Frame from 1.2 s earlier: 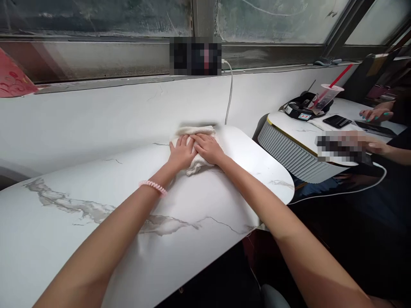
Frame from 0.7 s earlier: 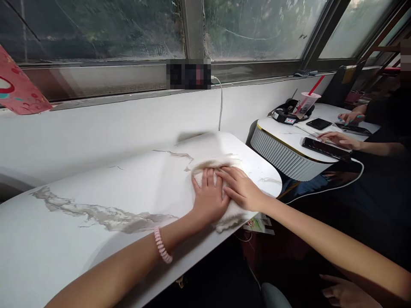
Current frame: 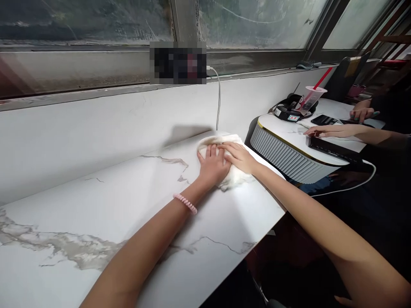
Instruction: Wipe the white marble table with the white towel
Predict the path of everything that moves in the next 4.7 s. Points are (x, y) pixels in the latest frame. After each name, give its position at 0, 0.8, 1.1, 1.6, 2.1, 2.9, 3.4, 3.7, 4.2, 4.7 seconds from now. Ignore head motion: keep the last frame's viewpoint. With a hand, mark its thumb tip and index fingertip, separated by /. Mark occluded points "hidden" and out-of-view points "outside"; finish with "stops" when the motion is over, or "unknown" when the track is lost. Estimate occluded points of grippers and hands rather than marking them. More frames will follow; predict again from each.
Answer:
white towel: (225, 162) (222, 150) (246, 168) (256, 200) (230, 201) (182, 158) (187, 190) (203, 244) (168, 249) (137, 188)
left hand: (228, 157)/(223, 148) (227, 146)/(222, 138) (250, 166)/(241, 154) (266, 199)/(256, 178) (234, 196)/(229, 176) (182, 150)/(182, 143) (189, 184)/(185, 169) (214, 238)/(206, 205) (173, 246)/(173, 212) (136, 188)/(140, 173)
right hand: (224, 155)/(217, 148) (224, 145)/(218, 139) (246, 163)/(237, 154) (260, 197)/(249, 180) (226, 194)/(219, 178) (179, 149)/(174, 143) (184, 184)/(178, 172) (202, 240)/(191, 214) (160, 252)/(156, 221) (130, 186)/(129, 174)

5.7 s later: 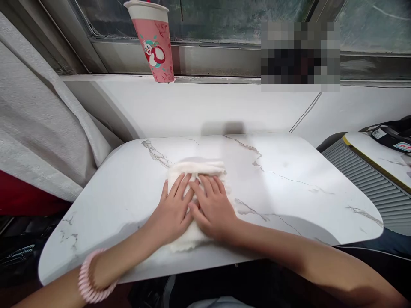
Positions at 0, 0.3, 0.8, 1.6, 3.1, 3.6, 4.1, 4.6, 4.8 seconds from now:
white towel: (195, 202) (165, 227) (161, 168) (154, 159) (139, 151) (133, 169) (123, 250) (167, 171) (178, 153)
left hand: (192, 203)/(197, 182) (160, 229)/(168, 200) (160, 166)/(164, 156) (153, 158)/(156, 145) (137, 150)/(144, 142) (132, 168)/(138, 157) (125, 250)/(125, 217) (166, 171)/(166, 158) (177, 151)/(178, 142)
right hand: (190, 203)/(189, 183) (156, 232)/(157, 201) (157, 166)/(158, 156) (148, 156)/(148, 147) (136, 147)/(134, 138) (129, 166)/(128, 155) (116, 257)/(113, 223) (163, 169)/(161, 157) (177, 149)/(173, 139)

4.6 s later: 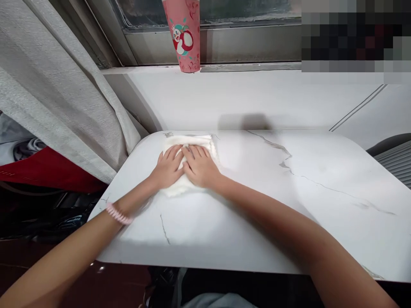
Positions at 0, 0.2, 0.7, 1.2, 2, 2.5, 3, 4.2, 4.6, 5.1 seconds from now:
white towel: (187, 164) (199, 147) (217, 159) (247, 237) (263, 146) (270, 144) (298, 187) (309, 150) (310, 142) (326, 153)
left hand: (187, 165)/(187, 152) (199, 145)/(199, 135) (218, 157)/(216, 146) (250, 238)/(247, 205) (267, 144)/(264, 135) (275, 141)/(271, 132) (308, 186)/(301, 167) (317, 149)/(311, 139) (314, 137)/(309, 130) (332, 150)/(325, 140)
right hand: (185, 162)/(182, 150) (198, 143)/(195, 133) (217, 155)/(213, 144) (251, 246)/(240, 210) (266, 142)/(261, 133) (275, 139)/(268, 131) (311, 185)/(298, 167) (317, 144)/(306, 137) (315, 133)/(305, 127) (337, 146)/(323, 138)

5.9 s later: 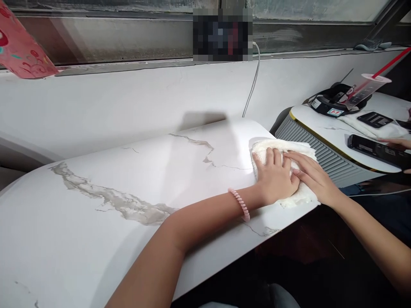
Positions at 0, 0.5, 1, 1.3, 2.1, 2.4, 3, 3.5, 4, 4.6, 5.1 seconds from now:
white towel: (286, 172) (259, 145) (243, 128) (243, 126) (249, 142) (250, 161) (271, 219) (232, 176) (209, 142) (206, 140) (210, 163)
left hand: (295, 171)/(287, 154) (266, 142)/(260, 133) (248, 123)/(244, 118) (246, 121)/(243, 117) (254, 138)/(249, 130) (259, 158)/(252, 145) (274, 212)/(262, 189) (238, 169)/(235, 153) (212, 132)/(212, 126) (208, 130)/(208, 124) (210, 155)/(207, 143)
right hand: (294, 170)/(283, 156) (264, 140)/(256, 133) (247, 121)/(240, 117) (246, 120)/(239, 116) (251, 138)/(246, 128) (257, 162)/(249, 144) (276, 216)/(262, 185) (239, 167)/(233, 151) (210, 130)/(208, 123) (207, 128)/(204, 122) (209, 152)/(206, 141)

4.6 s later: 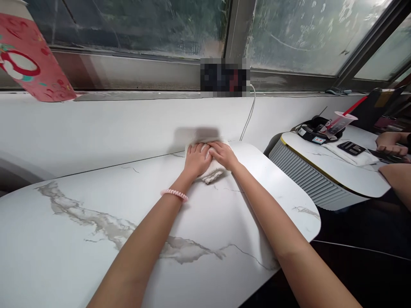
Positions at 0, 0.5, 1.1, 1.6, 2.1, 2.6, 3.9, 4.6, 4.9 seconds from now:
white towel: (207, 161) (211, 184) (216, 259) (175, 230) (163, 176) (157, 178) (77, 209) (48, 199) outside
left hand: (210, 152)/(209, 146) (213, 176)/(209, 164) (219, 242)/(217, 213) (175, 216)/(178, 195) (163, 170)/(167, 159) (155, 171)/(157, 159) (64, 198)/(87, 186) (34, 193)/(55, 180) outside
right hand: (209, 150)/(206, 144) (211, 173)/(208, 162) (219, 244)/(212, 215) (174, 216)/(172, 194) (163, 167)/(163, 157) (154, 169)/(154, 158) (48, 206)/(71, 187) (14, 200)/(36, 180) outside

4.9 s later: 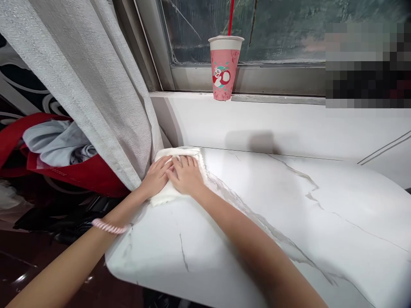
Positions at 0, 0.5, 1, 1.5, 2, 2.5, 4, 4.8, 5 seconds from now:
white towel: (177, 175) (154, 241) (204, 166) (219, 167) (213, 267) (245, 186) (319, 281) (279, 168) (279, 168)
left hand: (171, 169)/(176, 161) (142, 241)/(150, 215) (202, 160)/(204, 154) (216, 161)/(218, 155) (204, 258)/(211, 227) (244, 180)/(244, 171) (314, 267)/(313, 232) (279, 163)/(278, 153) (281, 159)/(278, 151)
right hand: (167, 171)/(173, 158) (139, 252)/(147, 211) (200, 162)/(203, 151) (214, 166)/(217, 153) (210, 289)/(210, 231) (245, 188)/(245, 169) (329, 286)/(316, 248) (276, 157)/(273, 157) (279, 155)/(275, 155)

